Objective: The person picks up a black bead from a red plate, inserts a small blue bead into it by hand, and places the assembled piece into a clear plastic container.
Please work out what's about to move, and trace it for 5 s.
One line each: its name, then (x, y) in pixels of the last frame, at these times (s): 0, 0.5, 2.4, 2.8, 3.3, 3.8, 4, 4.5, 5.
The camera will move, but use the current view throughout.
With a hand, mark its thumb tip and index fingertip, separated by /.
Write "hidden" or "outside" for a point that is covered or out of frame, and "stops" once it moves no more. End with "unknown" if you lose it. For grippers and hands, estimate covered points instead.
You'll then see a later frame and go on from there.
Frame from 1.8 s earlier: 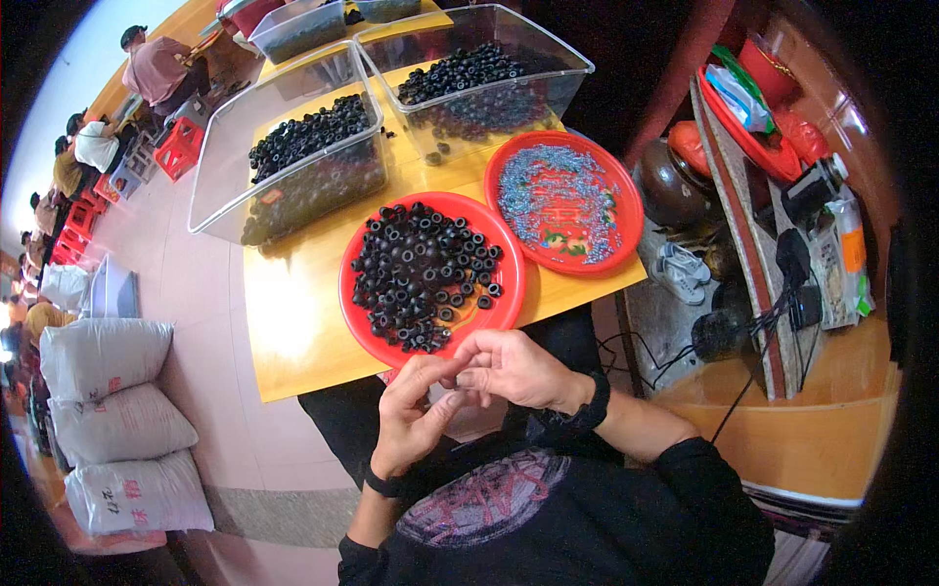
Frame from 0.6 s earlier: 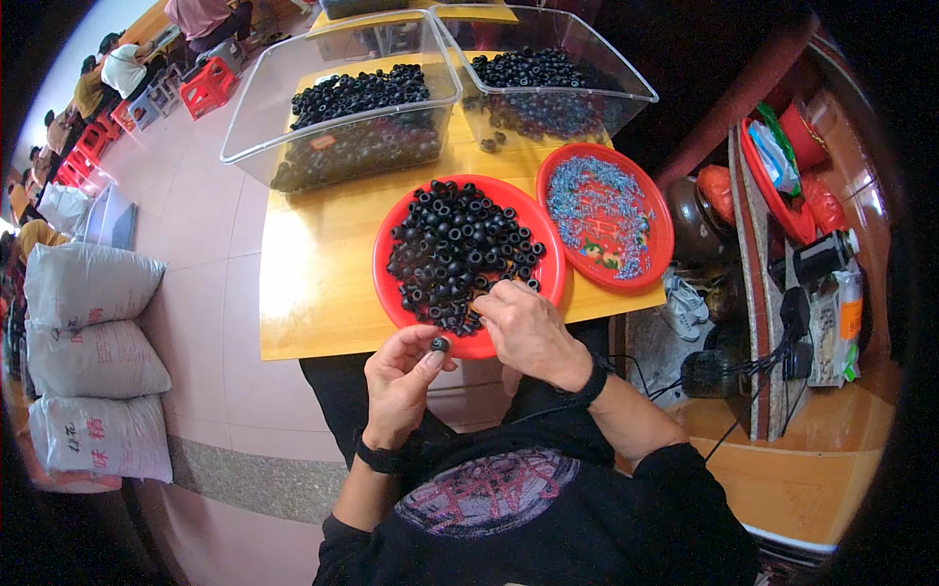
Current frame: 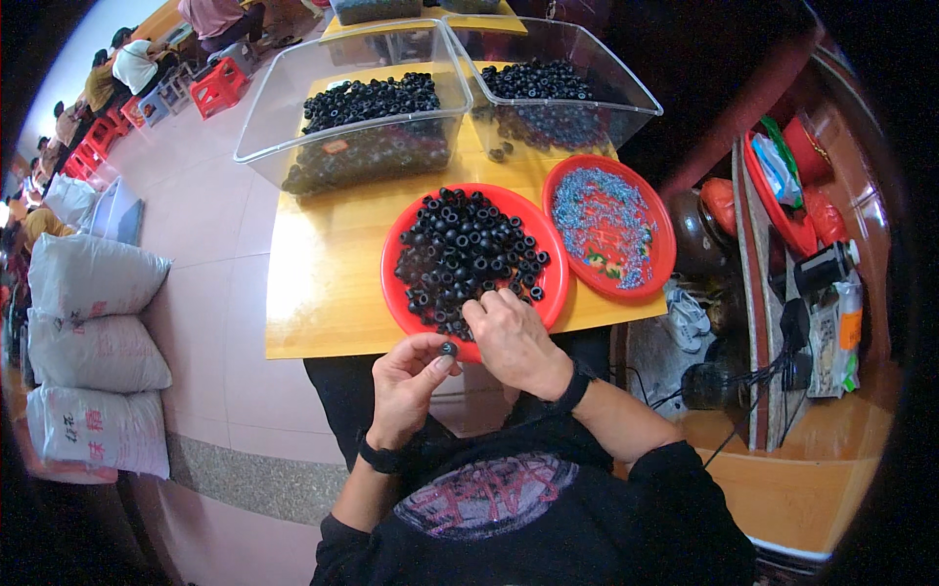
black round bead: (448, 349) (456, 355) (485, 347) (484, 347) (485, 350) (492, 360) stops
small black plug: hidden hidden (500, 337) (499, 344) (494, 350) (501, 359) stops
left hand: (448, 360)/(446, 341) (456, 364)/(455, 346) (480, 355)/(484, 334) (482, 354)/(484, 337) (484, 360)/(483, 344) (489, 370)/(490, 353) stops
right hand: (485, 327)/(482, 322) (494, 324)/(485, 314) (507, 342)/(501, 334) (509, 343)/(506, 334) (509, 348)/(503, 340) (509, 355)/(506, 351) stops

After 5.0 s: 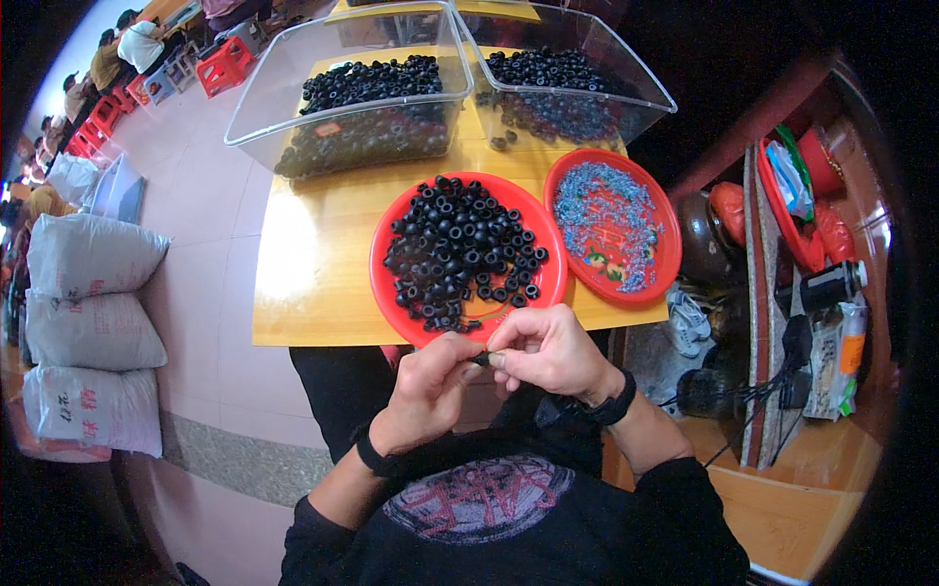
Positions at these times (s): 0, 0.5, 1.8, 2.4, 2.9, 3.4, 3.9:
black round bead: (480, 359) (476, 356) (567, 76) hidden hidden hidden hidden
left hand: (480, 365)/(481, 353) (472, 363)/(476, 349) (467, 332)/(465, 311) (476, 333)/(472, 312) (481, 332)/(476, 312) stops
right hand: (495, 357)/(495, 359) (488, 359)/(470, 347) (592, 96)/(574, 81) (829, 482)/(847, 468) (799, 488)/(832, 473) (805, 467)/(858, 448) unknown

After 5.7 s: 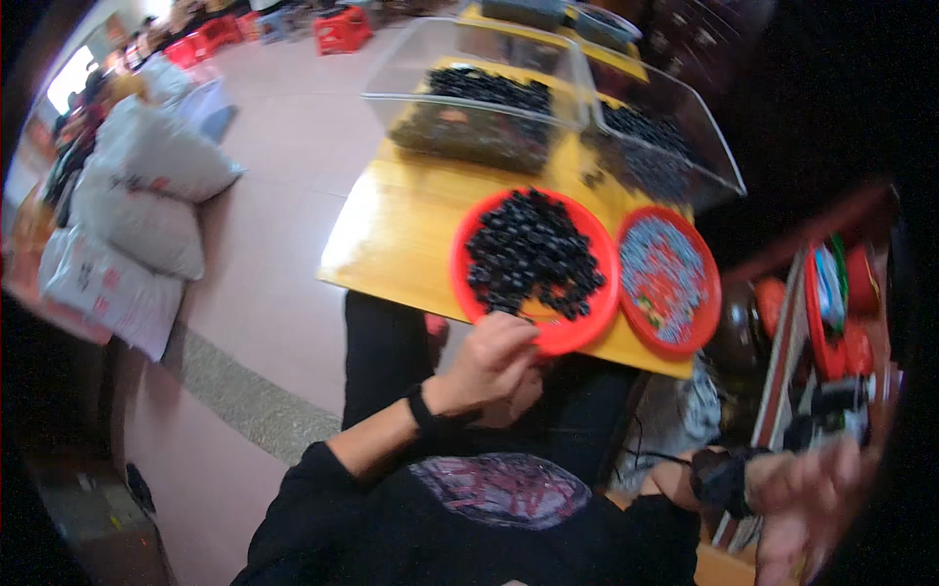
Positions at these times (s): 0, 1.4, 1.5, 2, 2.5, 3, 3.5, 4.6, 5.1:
black round bead: hidden hidden hidden hidden hidden (524, 312) (531, 332) (496, 310) (521, 327)
small blue insert: hidden hidden hidden (634, 324) (562, 346) (556, 333) (542, 327) hidden hidden
left hand: (529, 349)/(536, 334) (493, 303)/(505, 290) (481, 293)/(489, 281) (497, 290)/(502, 277) (497, 288)/(500, 275) (519, 320)/(527, 307) (528, 343)/(534, 324) (486, 311)/(497, 296) (513, 331)/(523, 315)

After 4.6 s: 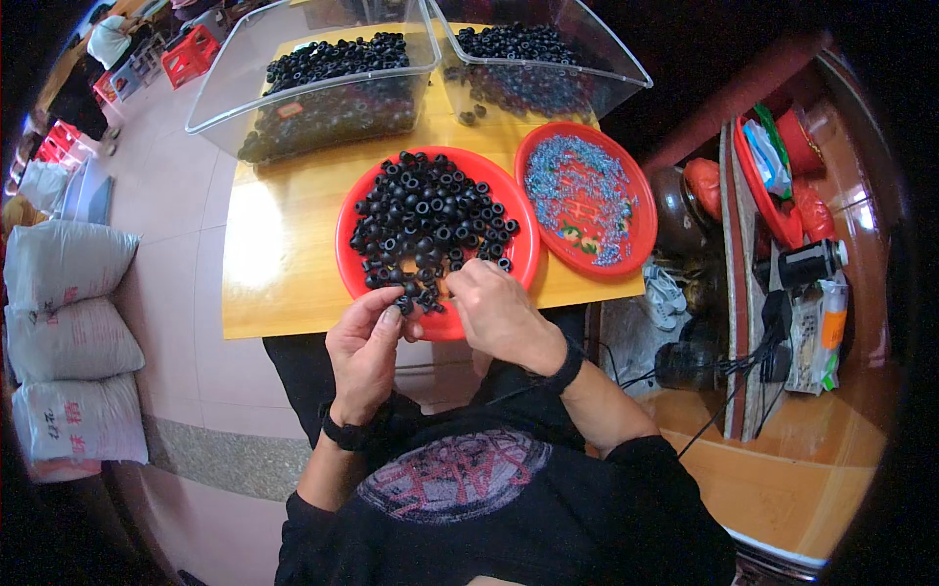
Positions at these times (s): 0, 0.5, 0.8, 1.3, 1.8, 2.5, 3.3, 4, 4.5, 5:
black round bead: (403, 305) (437, 314) (444, 316) (440, 317) (442, 318) (447, 327) (451, 324) (450, 326) (453, 333) (454, 334)
small black plug: hidden (472, 287) (463, 306) (461, 312) (455, 315) (456, 325) (459, 323) (459, 324) hidden hidden
left hand: (393, 311)/(400, 288) (430, 323)/(435, 299) (436, 326)/(441, 304) (434, 328)/(439, 305) (437, 329)/(438, 304) (443, 338)/(443, 324) (444, 331)/(447, 317) (442, 333)/(444, 318) (444, 337)/(447, 327) (443, 342)/(451, 323)
right hand: (464, 300)/(461, 295) (478, 293)/(459, 281) (470, 305)/(455, 291) (469, 311)/(456, 300) (466, 317)/(463, 313) (465, 324)/(462, 320) (466, 323)/(465, 323) (477, 323)/(469, 318) (471, 333)/(464, 326) (463, 332)/(443, 322)

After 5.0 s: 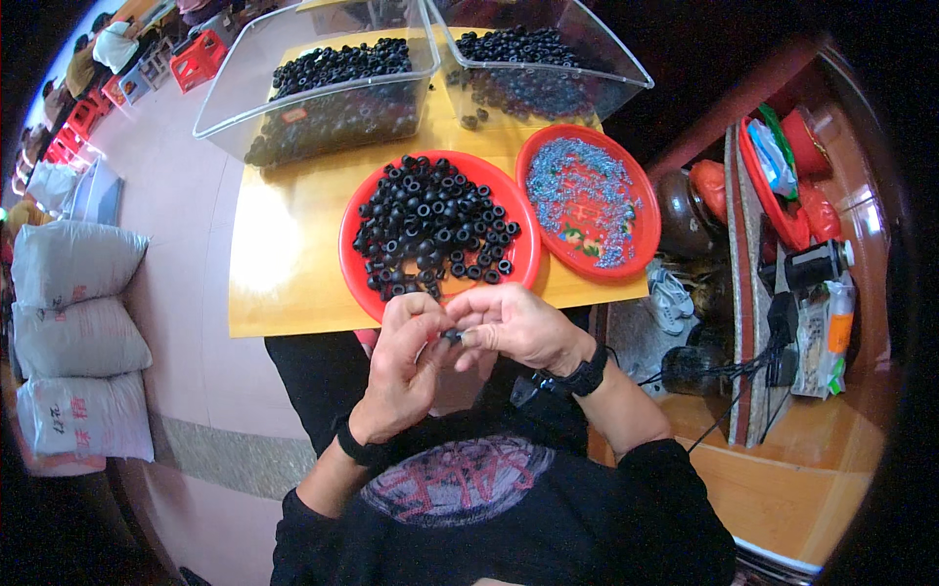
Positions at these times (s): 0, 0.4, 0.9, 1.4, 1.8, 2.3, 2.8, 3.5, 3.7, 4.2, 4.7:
black round bead: (452, 335) (473, 252) (501, 137) (524, 41) hidden hidden hidden hidden hidden hidden hidden
black round bead: hidden hidden hidden hidden hidden hidden hidden hidden (410, 276) (428, 302) (425, 309)
left hand: (442, 344)/(449, 325) (457, 348)/(468, 323) (472, 330)/(480, 295) (423, 320)/(423, 293) (405, 317)/(406, 298) (389, 311)/(391, 292) (376, 291)/(381, 270) (396, 280)/(399, 265) (409, 286)/(411, 271) (420, 309)/(422, 290) (418, 313)/(420, 298)
right hand: (460, 334)/(442, 323) (473, 344)/(444, 331) (458, 334)/(436, 335) (539, 42)/(524, 46) (585, 165)/(577, 167) (561, 231)/(557, 219) (568, 227)/(564, 225) (581, 237)/(577, 228) (584, 235)/(584, 226) (579, 232)/(575, 227) (586, 225)/(581, 219)

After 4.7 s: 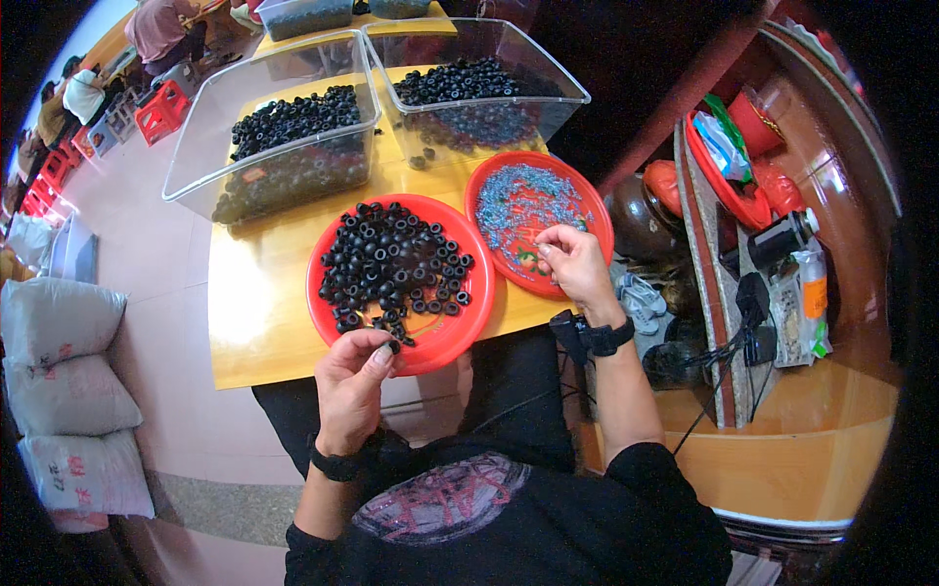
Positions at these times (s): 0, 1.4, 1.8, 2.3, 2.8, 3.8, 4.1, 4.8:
black round bead: (393, 346) (383, 348) (386, 350) (405, 355) (399, 358) (359, 349) (365, 350) (381, 352)
small blue insert: (537, 245) hidden hidden (426, 344) hidden hidden hidden hidden
left hand: (387, 350)/(387, 336) (375, 349)/(381, 337) (378, 349)/(385, 338) (391, 359)/(400, 344) (391, 362)/(399, 347) (348, 355)/(351, 335) unknown
right hand: (541, 245)/(536, 241) (542, 265)/(535, 265) (539, 262)/(534, 261) (436, 347)/(433, 338) (426, 375)/(413, 350) (468, 308)/(463, 299) (436, 329)/(435, 325) (418, 335)/(407, 331)

